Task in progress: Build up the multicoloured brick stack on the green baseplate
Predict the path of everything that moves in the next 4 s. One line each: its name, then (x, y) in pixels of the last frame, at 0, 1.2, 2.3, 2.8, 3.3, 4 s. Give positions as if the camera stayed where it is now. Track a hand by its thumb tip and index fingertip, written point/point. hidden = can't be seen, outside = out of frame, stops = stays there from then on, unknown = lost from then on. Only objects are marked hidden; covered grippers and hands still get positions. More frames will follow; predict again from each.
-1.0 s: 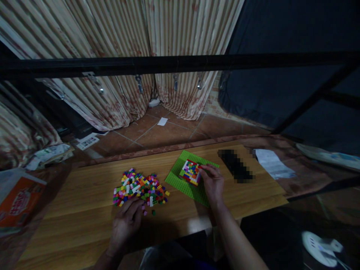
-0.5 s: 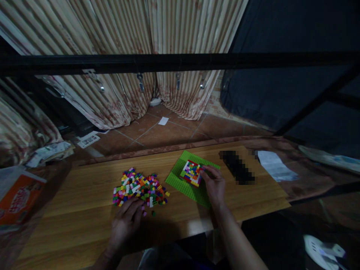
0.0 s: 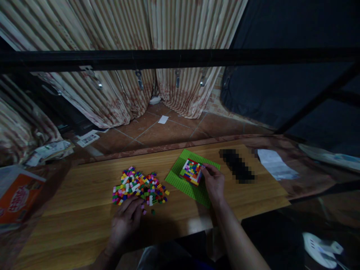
small yellow brick: (167, 193) (166, 194) (199, 178) (203, 171) stops
right hand: (202, 167)/(202, 165) (170, 194)/(164, 191) (201, 180)/(199, 178) (204, 170)/(204, 169) (200, 170)/(202, 166) (199, 170)/(201, 168)

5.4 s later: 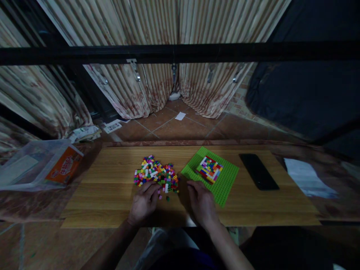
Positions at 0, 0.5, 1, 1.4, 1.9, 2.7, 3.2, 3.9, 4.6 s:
small yellow square brick: (177, 191) (177, 191) (177, 191) (177, 191) (177, 191) (177, 191) (189, 184) (213, 165) (216, 163)
right hand: (191, 187)/(185, 184) (216, 169)/(212, 167) (212, 164)/(209, 165) (214, 165)/(210, 163) (214, 164)/(212, 163) (184, 191)/(179, 189) (191, 186)/(187, 185) (215, 165)/(213, 165) (212, 164)/(217, 158)

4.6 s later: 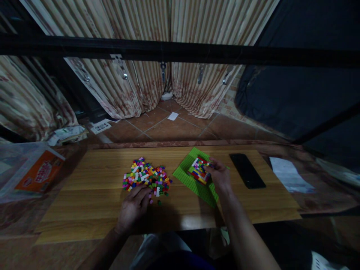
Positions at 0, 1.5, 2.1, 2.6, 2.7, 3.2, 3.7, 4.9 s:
small dark green brick: (159, 202) (159, 202) (159, 202) (159, 202) (159, 202) (159, 202) hidden (207, 169)
right hand: (204, 166)/(208, 159) (182, 190)/(178, 188) (210, 169)/(208, 168) (207, 166)/(208, 164) (206, 166)/(208, 163) (205, 166)/(208, 163) (169, 201)/(166, 199) (211, 169)/(208, 169)

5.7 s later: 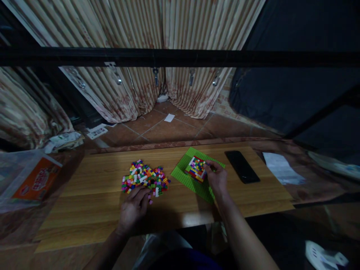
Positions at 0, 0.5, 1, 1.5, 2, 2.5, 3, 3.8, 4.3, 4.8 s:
right hand: (204, 164)/(204, 163) (217, 167)/(215, 166) (177, 192)/(173, 189) (167, 189)/(163, 189) (184, 186)/(181, 184) (180, 193)/(174, 191) (177, 194)/(173, 193) (176, 196)/(174, 192) (179, 196)/(177, 196) (208, 181)/(205, 178)

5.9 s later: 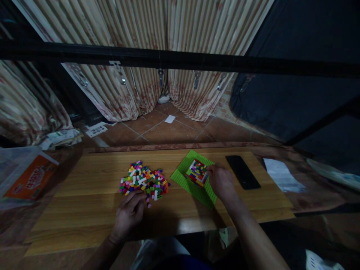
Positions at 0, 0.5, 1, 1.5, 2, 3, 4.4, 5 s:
right hand: (211, 171)/(206, 172) (211, 170)/(207, 173) (207, 170)/(207, 168) (205, 170)/(206, 168) (202, 179)/(203, 174) (179, 188)/(175, 191) (201, 168)/(202, 166) (194, 180)/(191, 177)

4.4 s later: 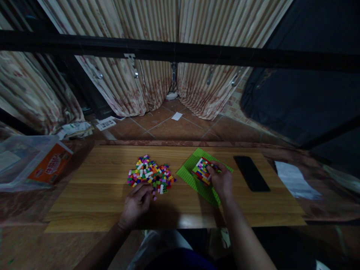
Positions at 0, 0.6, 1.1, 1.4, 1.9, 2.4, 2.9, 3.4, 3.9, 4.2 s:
small purple brick: (175, 180) (175, 180) (176, 181) (177, 181) (195, 182) (195, 184) (195, 185) (210, 174) (205, 169) (205, 167)
right hand: (208, 166)/(208, 164) (201, 177)/(197, 174) (176, 182)/(172, 183) (181, 184)/(177, 185) (198, 187)/(193, 185) (196, 191)/(192, 187) (196, 189)/(194, 185) (211, 176)/(211, 174) (207, 169)/(203, 169) (207, 169)/(204, 167)

